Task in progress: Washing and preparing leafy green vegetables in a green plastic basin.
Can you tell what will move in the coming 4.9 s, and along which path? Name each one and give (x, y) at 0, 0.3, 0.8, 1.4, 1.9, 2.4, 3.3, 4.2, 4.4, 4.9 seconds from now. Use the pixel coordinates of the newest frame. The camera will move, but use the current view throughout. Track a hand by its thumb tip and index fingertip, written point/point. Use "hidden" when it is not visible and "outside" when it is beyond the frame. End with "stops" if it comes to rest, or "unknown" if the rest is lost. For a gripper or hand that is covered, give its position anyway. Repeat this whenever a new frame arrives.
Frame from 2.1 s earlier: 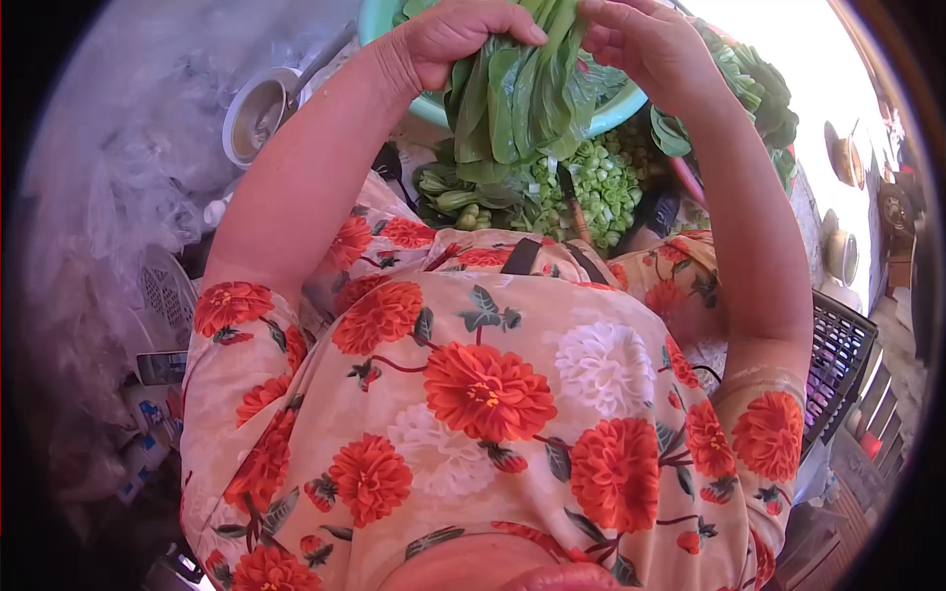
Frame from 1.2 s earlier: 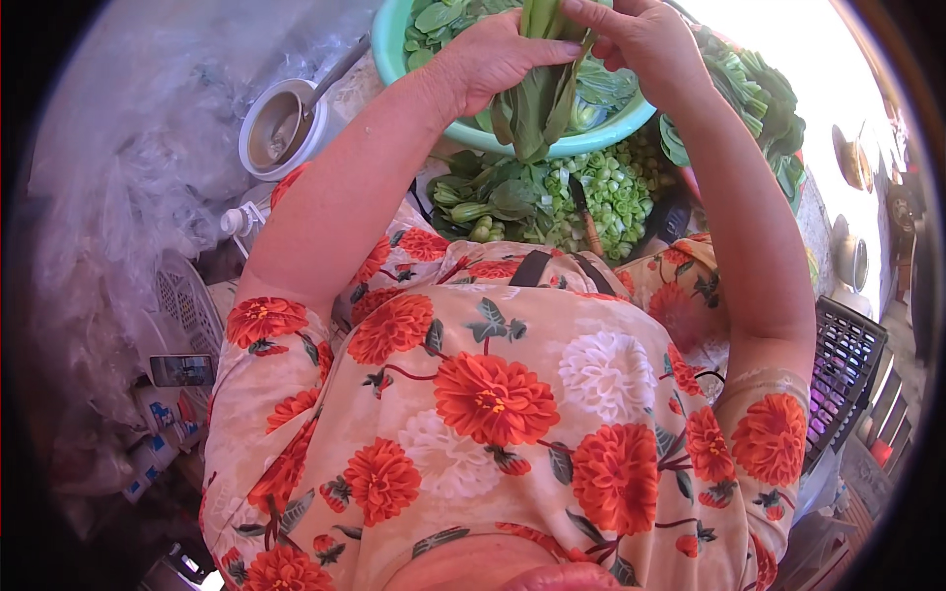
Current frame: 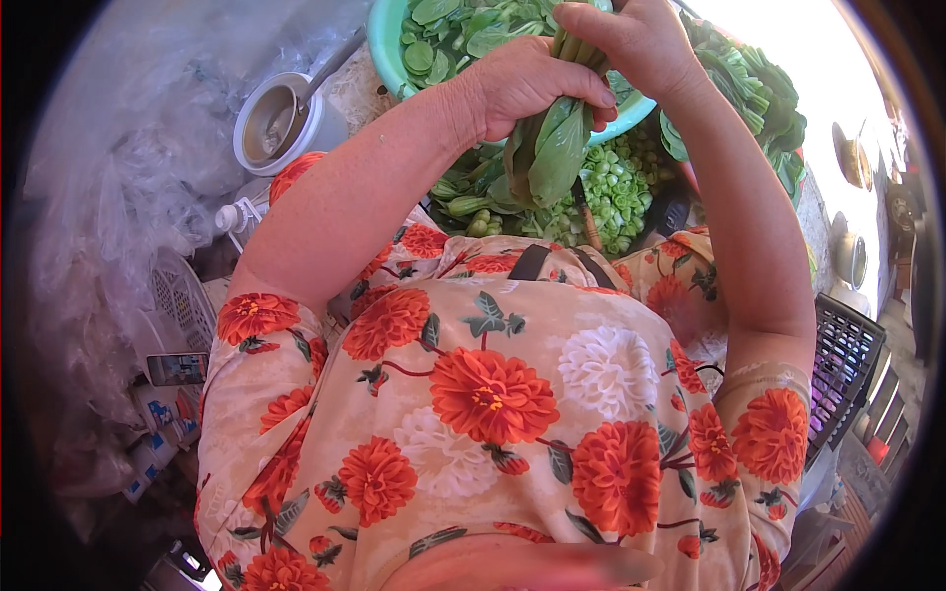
bunch of bok choy: (559, 111) (532, 74) (505, 54) (512, 43) (491, 20) (499, 64) (451, 10) (495, 53) (506, 70) (499, 69)
thin rubber band: hidden hidden hidden outside (555, 31) (553, 18) outside hidden hidden hidden
left hand: (615, 102)/(612, 91) (565, 15)/(570, 28) outside/(526, 10) outside outside (585, 88)/(577, 74) outside (530, 73)/(518, 33) (519, 101)/(513, 63) (506, 101)/(492, 80)
right hand: (564, 13)/(573, 6) outside (556, 14)/(554, 26) outside (568, 23)/(522, 22) (552, 33)/outside (588, 18)/(593, 34) outside/(559, 17) (557, 24)/(553, 35) (540, 67)/(548, 68)

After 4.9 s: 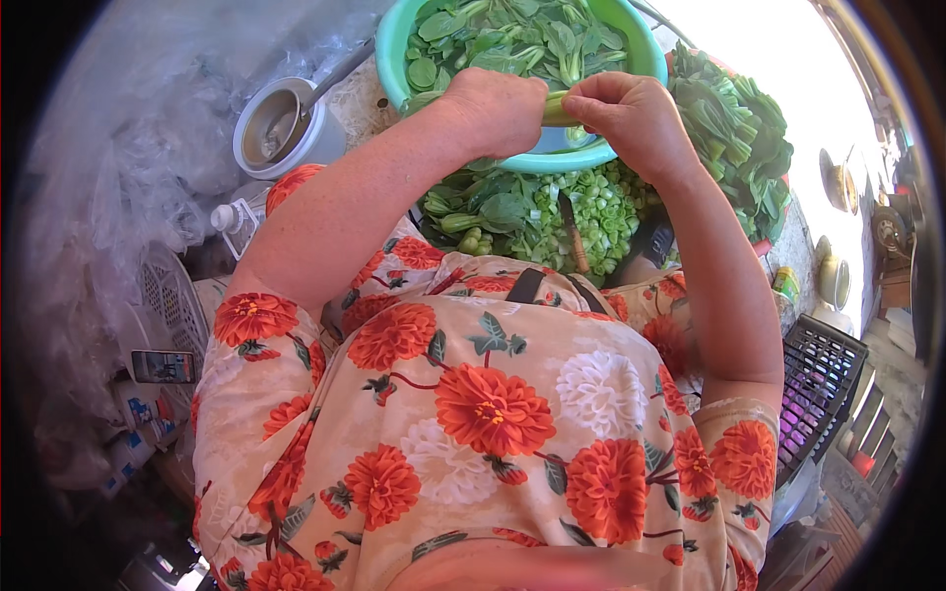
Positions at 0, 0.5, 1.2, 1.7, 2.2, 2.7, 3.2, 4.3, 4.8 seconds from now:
bunch of bok choy: (544, 109) (517, 114) (544, 115) (493, 226) stops
bunch of bok choy: hidden hidden hidden hidden hidden hidden hidden (507, 79) (496, 61)
left hand: (531, 132)/(518, 109) (529, 125)/(520, 85) (537, 122)/(527, 70) (452, 81)/(441, 45) (443, 37)/(437, 20) (458, 42)/(459, 19) (455, 53)/(457, 33) (442, 54)/(434, 38) (504, 62)/(500, 30)
right hand: (569, 104)/(574, 105) (597, 113)/(587, 104) (564, 96)/(555, 105) (477, 210)/(483, 196) (551, 95)/(540, 96) (550, 106)/(551, 105) (557, 100)/(554, 92) (526, 69)/(533, 63) (521, 9)/(514, 10)

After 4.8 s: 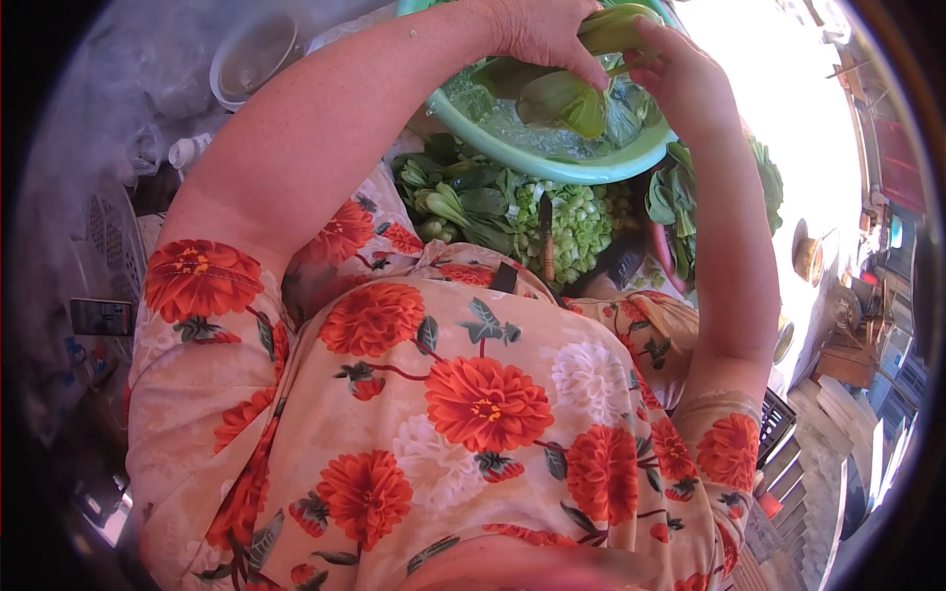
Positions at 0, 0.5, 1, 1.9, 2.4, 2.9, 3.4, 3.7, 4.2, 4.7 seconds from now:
bunch of bok choy: (579, 71) (577, 72) (533, 28) (583, 4) (561, 19) outside outside (559, 2) outside (546, 45)
single bok choy leaf: hidden hidden (640, 147) (584, 265) stops
left hand: (594, 80)/(598, 34) (618, 46)/(628, 43) outside/(625, 13) outside outside outside outside outside outside (614, 57)/(606, 60)
right hand: (645, 30)/(628, 22) (662, 28)/(644, 19) (666, 111)/(640, 90) (637, 124)/(638, 114) (665, 15)/(641, 3) outside outside outside (594, 172)/(583, 159) outside

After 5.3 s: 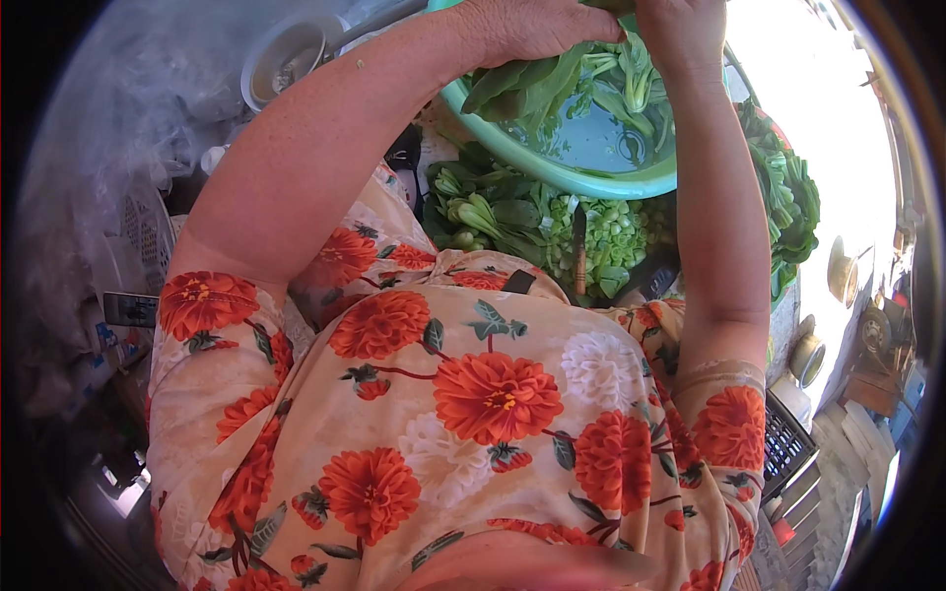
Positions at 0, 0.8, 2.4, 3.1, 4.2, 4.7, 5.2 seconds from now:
bunch of bok choy: (550, 62) outside (566, 13) (674, 193) (675, 257) (696, 204) (697, 208)
left hand: (616, 34)/(601, 20) outside outside (760, 249)/(740, 213) (736, 297)/(718, 268) (781, 162)/(751, 182) (779, 166)/(753, 193)
right hand: outside (558, 112)/(558, 97) (613, 53)/(594, 23) (804, 193)/(773, 156) (777, 197)/(774, 160) (766, 206)/(743, 178) (729, 188)/(710, 182)

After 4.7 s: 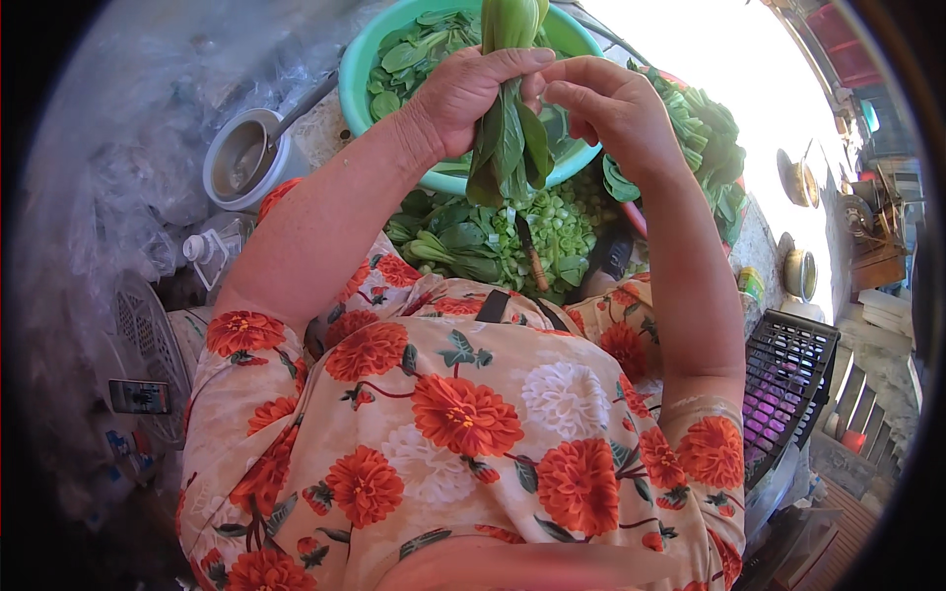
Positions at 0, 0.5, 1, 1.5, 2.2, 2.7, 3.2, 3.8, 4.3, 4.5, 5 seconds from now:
bunch of bok choy: (510, 103) (508, 103) (503, 98) (484, 82) (505, 131) (495, 102) (482, 90) (493, 79) (518, 64) (518, 82) (507, 100)
thin rubber band: hidden hidden hidden hidden hidden (535, 87) (539, 88) (561, 49) (594, 31) (602, 45) hidden
left hand: (544, 54)/(537, 77) (539, 56)/(538, 79) (538, 59)/(536, 77) (522, 40)/(514, 56) (554, 135)/(545, 129) (539, 105)/(534, 91) (527, 81)/(520, 64) (526, 30)/(520, 47) (557, 80)/(545, 41) (566, 111)/(560, 65) (568, 130)/(543, 105)
right hand: (555, 83)/(547, 82) (535, 90)/(532, 98) (541, 84)/(537, 96) (555, 91)/(517, 91) (538, 91)/(553, 48) (539, 93)/(543, 77) (536, 120)/(544, 125) (643, 47)/(607, 34) (679, 18)/(588, 7) (649, 32)/(581, 27) (593, 49)/(574, 53)

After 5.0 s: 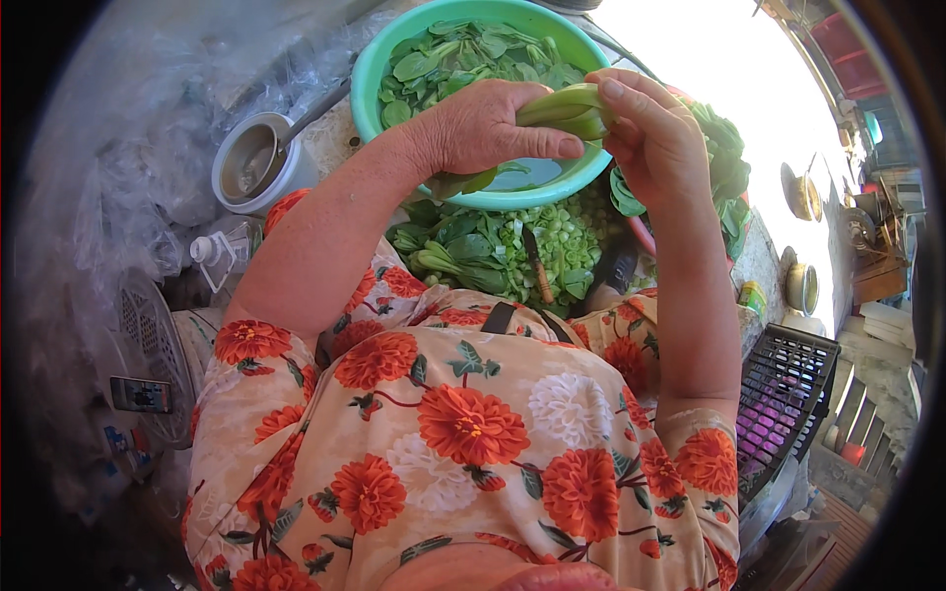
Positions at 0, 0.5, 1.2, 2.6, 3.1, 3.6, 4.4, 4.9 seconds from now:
bunch of bok choy: (525, 124) (512, 135) (491, 152) (496, 129) (497, 137) (501, 143) (498, 160) (494, 159)
left hand: (582, 156)/(558, 128) (563, 162)/(536, 136) (549, 163)/(503, 146) (521, 121)/(514, 96) (524, 133)/(514, 114) (528, 135)/(517, 119) (517, 163)/(500, 133) unknown
right hand: (609, 79)/(589, 80) (589, 92)/(575, 93) (543, 124)/(545, 120) (535, 112)/(530, 122) (534, 118)/(530, 127) (535, 124)/(531, 133) (523, 138)/(523, 148) (520, 139)/(520, 147)

